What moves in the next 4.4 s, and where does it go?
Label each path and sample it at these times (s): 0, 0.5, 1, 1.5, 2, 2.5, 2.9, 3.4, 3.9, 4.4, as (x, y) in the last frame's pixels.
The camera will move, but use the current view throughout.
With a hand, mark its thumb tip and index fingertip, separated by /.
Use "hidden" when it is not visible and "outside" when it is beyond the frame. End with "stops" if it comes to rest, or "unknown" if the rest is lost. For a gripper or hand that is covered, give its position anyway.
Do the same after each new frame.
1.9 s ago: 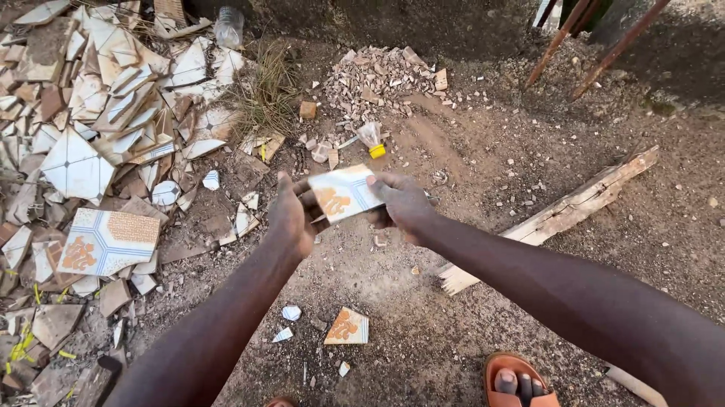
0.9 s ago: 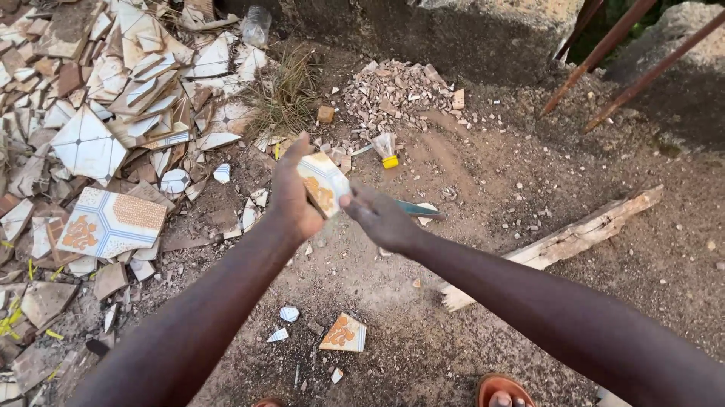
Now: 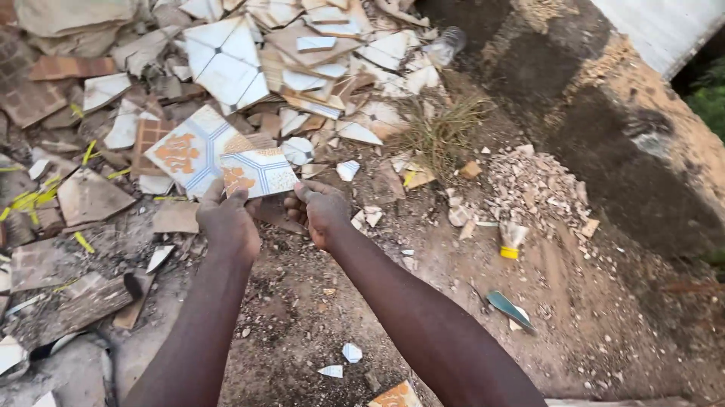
orange and blue patterned tile piece: (257, 173) (236, 150) (176, 158) (441, 250) stops
white tile piece with black crossed lines: (223, 59) (223, 59) (223, 59) (223, 59) (223, 59) (246, 111) (238, 116) (247, 112) (350, 194) (649, 318)
left hand: (244, 187)/(232, 169) (220, 174)/(213, 167) (177, 168)/(160, 175) (257, 155)/(229, 149) (273, 163)/(271, 166) (259, 160)/(270, 157) (236, 180)/(249, 176) (230, 183)/(243, 179) (234, 197)/(305, 167) (501, 275)/(487, 272)
right hand: (298, 185)/(293, 185) (295, 172)/(293, 168) (289, 172)/(283, 183) (307, 144)/(297, 155) (322, 141)/(316, 150) (294, 140)/(286, 140) (274, 126)/(282, 129) (281, 129)/(281, 132) (376, 137)/(364, 148) (532, 237)/(520, 236)

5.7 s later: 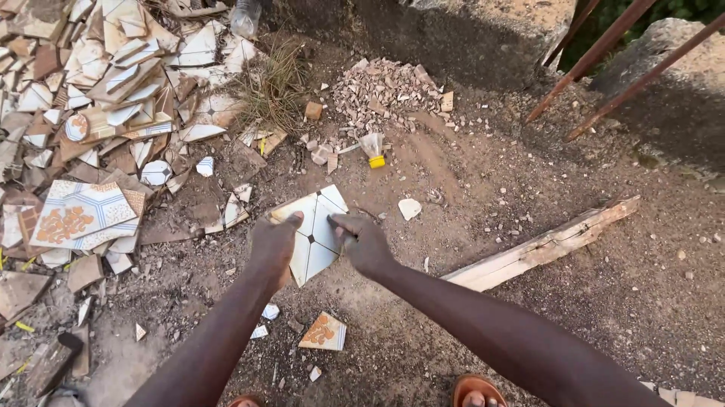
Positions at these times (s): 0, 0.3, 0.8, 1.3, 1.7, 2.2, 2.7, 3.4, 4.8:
white tile piece with black crossed lines: (313, 234) (310, 248) (308, 241) (307, 251) (305, 255) (305, 251) (306, 253) (310, 253) (318, 235)
left hand: (299, 212)/(293, 205) (299, 224)/(301, 220) (303, 223)/(296, 212) (300, 237)/(293, 215) (295, 246)/(291, 220) (295, 240)/(290, 216) (298, 241)/(296, 218) (302, 243)/(298, 217) (312, 249)/(299, 224)
right hand: (341, 227)/(333, 215) (338, 223)/(333, 218) (331, 240)/(323, 237) (322, 234)/(313, 228) (325, 233)/(314, 227) (336, 240)/(328, 239) (330, 240)/(318, 230) (337, 241)/(326, 234) (343, 232)/(347, 217)

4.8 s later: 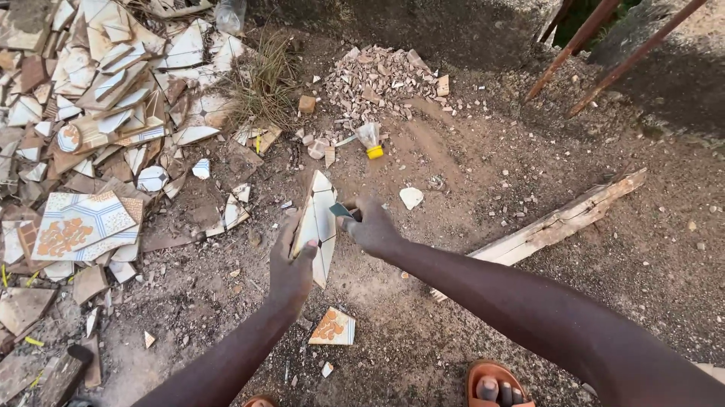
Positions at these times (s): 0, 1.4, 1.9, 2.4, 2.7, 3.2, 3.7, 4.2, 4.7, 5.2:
teal piece of sandpaper: (340, 210) (328, 230) (318, 221) (322, 223) (324, 217) (319, 218) (322, 217) (321, 220) (330, 214) (341, 224)
left hand: (313, 242)/(299, 219) (302, 228)/(306, 221) (300, 223)/(303, 216) (302, 227)/(305, 221) (303, 228)/(306, 220) (300, 227)/(303, 220) (301, 222)/(307, 218) (292, 228)/(300, 222) (296, 231)/(300, 228) (309, 240)/(289, 215)
right hand: (343, 223)/(346, 207) (320, 229)/(317, 227) (319, 224)/(317, 208) (322, 220)/(317, 218) (323, 222)/(316, 218) (317, 224)/(312, 221) (321, 220)/(317, 220) (316, 222)/(311, 219) (325, 219)/(323, 221) (329, 226)/(336, 225)

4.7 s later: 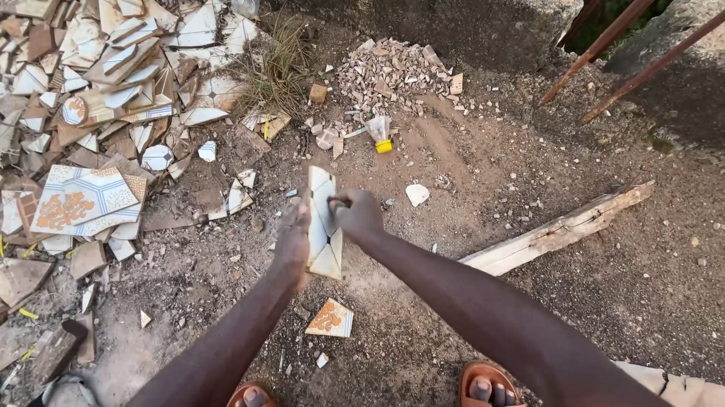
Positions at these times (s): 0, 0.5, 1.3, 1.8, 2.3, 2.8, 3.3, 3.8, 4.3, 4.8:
teal piece of sandpaper: (338, 202) (348, 213) (342, 215) (337, 217) (334, 214) (332, 212) (335, 218) (332, 221) (328, 214) (332, 223)
left hand: (304, 217)/(306, 215) (316, 227)/(296, 201) (300, 201)/(314, 204) (299, 201)/(312, 202) (298, 202)/(312, 203) (301, 203)/(316, 205) (295, 202)/(313, 205) (295, 204)/(312, 210) (296, 204)/(311, 203) (297, 205)/(313, 203)
right hand: (333, 207)/(331, 209) (337, 214)/(344, 214) (322, 222)/(316, 217) (328, 222)/(336, 214) (326, 217)/(324, 217) (325, 214)/(322, 217) (325, 224)/(324, 224) (323, 221)/(321, 223) (321, 215)/(319, 218) (324, 224)/(322, 223)

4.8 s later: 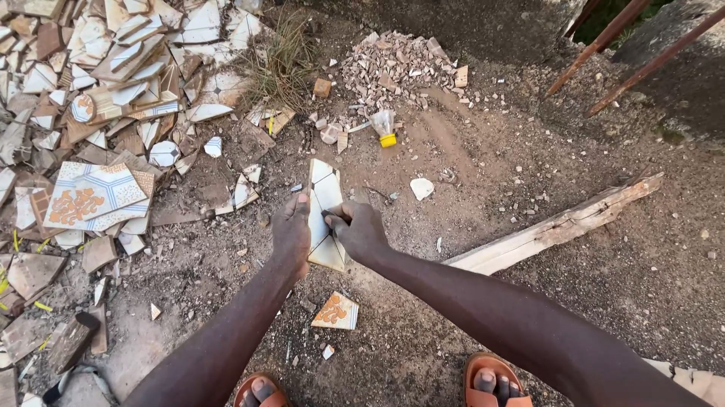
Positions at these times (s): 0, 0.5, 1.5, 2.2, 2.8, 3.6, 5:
teal piece of sandpaper: (336, 217) (336, 208) (338, 205) (338, 202) (363, 196) (352, 205) (341, 218)
left hand: (301, 199)/(317, 197) (303, 202)/(318, 203) (304, 204)/(319, 205) (301, 205)/(316, 209) (315, 210)/(307, 200) (319, 226)/(310, 201) (316, 219)/(308, 202)
right hand: (328, 218)/(326, 217) (329, 213)/(326, 213) (329, 202)/(329, 203) (335, 199)/(331, 201) (348, 196)/(354, 193) (344, 210)/(342, 202) (337, 229)/(336, 225)

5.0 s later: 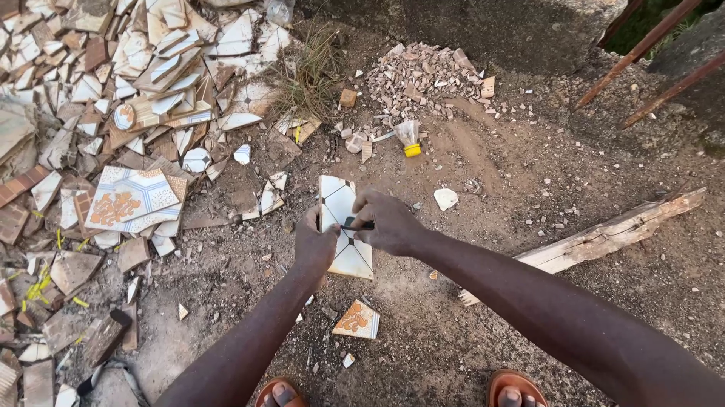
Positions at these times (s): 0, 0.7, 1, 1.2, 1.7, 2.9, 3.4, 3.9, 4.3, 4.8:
white tile piece with black crossed lines: (344, 230) (347, 224) (352, 215) (358, 219) (361, 210) (344, 207) (337, 198) (339, 201) (344, 205) (345, 179)
teal piece of sandpaper: (361, 225) (363, 207) (362, 211) hidden hidden (377, 192) (348, 203) (349, 207) (363, 201) hidden
left hand: (336, 226)/(330, 209) (338, 221)/(335, 198) (344, 214)/(335, 186) (352, 219)/(348, 189) (357, 213)/(350, 184) (309, 182)/(325, 182) (308, 185)/(331, 184) (312, 184)/(334, 189) (315, 189)/(339, 186) (310, 181)/(332, 191)
right hand: (357, 236)/(356, 232) (360, 210)/(351, 204) (363, 204)/(352, 196) (366, 204)/(355, 194) (364, 198)/(354, 193) (367, 192)/(359, 181) (351, 197)/(344, 194) (354, 206)/(347, 206) (360, 204)/(353, 206) (332, 207)/(320, 200)

